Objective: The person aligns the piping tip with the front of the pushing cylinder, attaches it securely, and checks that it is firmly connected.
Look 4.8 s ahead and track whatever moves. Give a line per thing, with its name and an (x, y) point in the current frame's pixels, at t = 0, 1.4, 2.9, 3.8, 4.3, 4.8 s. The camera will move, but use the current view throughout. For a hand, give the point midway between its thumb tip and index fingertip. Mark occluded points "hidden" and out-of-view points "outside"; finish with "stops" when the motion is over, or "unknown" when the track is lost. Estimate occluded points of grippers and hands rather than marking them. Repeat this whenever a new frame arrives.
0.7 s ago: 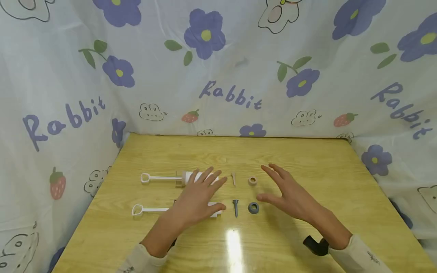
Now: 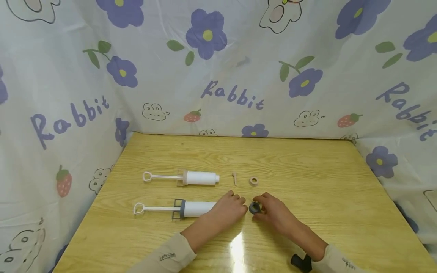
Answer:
gray-blue piping tip: hidden (224, 187) (233, 185) (236, 186) (239, 186) (242, 187)
gray-blue coupler ring: (255, 208) (253, 186) (245, 185) (241, 185) stops
left hand: (233, 210) (216, 188) (222, 186) (227, 187) stops
right hand: (247, 208) (246, 185) (238, 183) (234, 183) stops

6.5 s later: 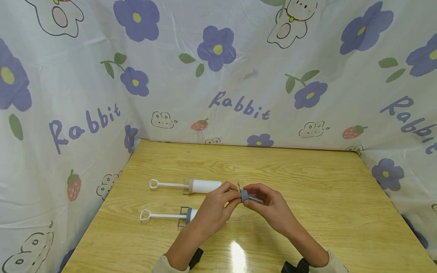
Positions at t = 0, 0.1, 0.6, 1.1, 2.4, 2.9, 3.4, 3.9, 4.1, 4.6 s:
gray-blue piping tip: (253, 199) (253, 199) (254, 198) (255, 197) (261, 198) stops
gray-blue coupler ring: (244, 196) (244, 196) (245, 195) (247, 195) (253, 195) stops
white piping syringe with gray-blue collar: (193, 215) (193, 215) (193, 215) (193, 215) (199, 218) (199, 218) (199, 217) (199, 214) (199, 213) (201, 207)
left hand: (236, 200) (236, 200) (238, 199) (238, 199) (206, 213) (205, 214) (205, 215) (206, 211) (206, 209) (209, 204)
right hand: (237, 193) (236, 194) (238, 193) (240, 193) (246, 193) stops

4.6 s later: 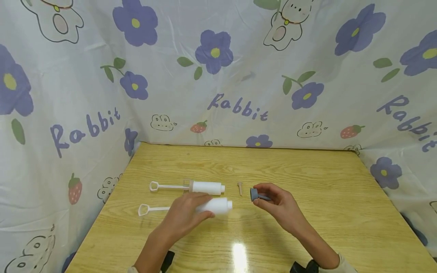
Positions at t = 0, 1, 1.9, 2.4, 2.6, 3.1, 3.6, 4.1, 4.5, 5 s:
gray-blue piping tip: (262, 196) (261, 197) (258, 197) (256, 197) (256, 197) stops
gray-blue coupler ring: (254, 194) (254, 195) (251, 196) (249, 196) (248, 196) (246, 196) stops
white piping syringe with gray-blue collar: (201, 207) (202, 200) (207, 197) (210, 197) stops
left hand: (208, 205) (209, 198) (215, 195) (218, 196) (220, 196) unknown
right hand: (247, 193) (246, 193) (243, 193) (241, 193) (240, 194) (239, 194) (238, 194) stops

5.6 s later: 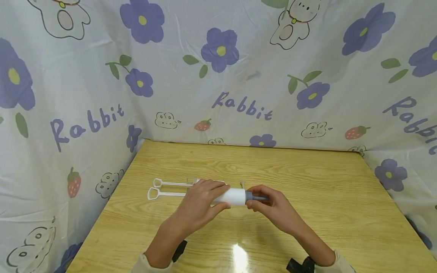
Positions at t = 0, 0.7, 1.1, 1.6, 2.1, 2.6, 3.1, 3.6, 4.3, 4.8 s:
gray-blue piping tip: (257, 197) (257, 198) (255, 198) (254, 196) (254, 196) (255, 197) (256, 198) (241, 202) (223, 206) (222, 208)
gray-blue coupler ring: (249, 197) (249, 197) (248, 197) (247, 196) (247, 196) (247, 196) (248, 197) (242, 199) (215, 205) (214, 207)
white piping syringe with gray-blue collar: (216, 196) (216, 196) (215, 196) (215, 195) (215, 195) (215, 195) (216, 196) (212, 196) (188, 204) (188, 205)
left hand: (225, 196) (225, 196) (224, 196) (223, 194) (223, 194) (224, 196) (224, 197) (219, 198) (195, 203) (194, 205)
right hand: (240, 195) (240, 196) (239, 193) (238, 195) (238, 194) (239, 195) (239, 195) (240, 191) (248, 188) (249, 190)

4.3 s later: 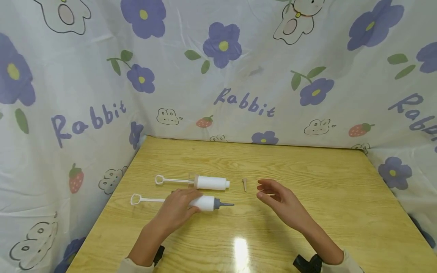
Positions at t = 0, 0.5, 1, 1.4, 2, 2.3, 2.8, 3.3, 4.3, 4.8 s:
left hand: (196, 201) (195, 203) (194, 204) (194, 203) (194, 203) (197, 201) (237, 179) (242, 176) (238, 187) (237, 184)
right hand: (251, 186) (252, 188) (251, 187) (253, 187) (257, 186) (262, 184) (264, 179) (260, 183) (255, 187) (260, 183)

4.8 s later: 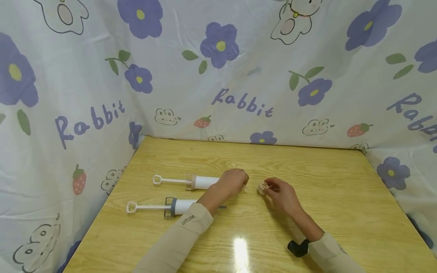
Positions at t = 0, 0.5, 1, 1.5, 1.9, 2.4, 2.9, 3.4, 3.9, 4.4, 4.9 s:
beige piping tip: (244, 187) (242, 182) (238, 183) (234, 185) (231, 187) (229, 187) (226, 187) (225, 188) (229, 186) (235, 187) (241, 188)
beige coupler ring: (263, 187) (265, 185) (264, 185) (263, 186) (262, 188) (260, 188) (259, 187) (258, 187) (255, 187) (250, 187) (248, 188)
left hand: (235, 184) (237, 181) (233, 182) (227, 185) (225, 187) (222, 187) (220, 188) (218, 189) (222, 188) (228, 188) (232, 189)
right hand: (258, 184) (260, 181) (257, 180) (255, 183) (255, 184) (253, 185) (253, 185) (251, 186) (248, 185) (244, 185) (242, 185)

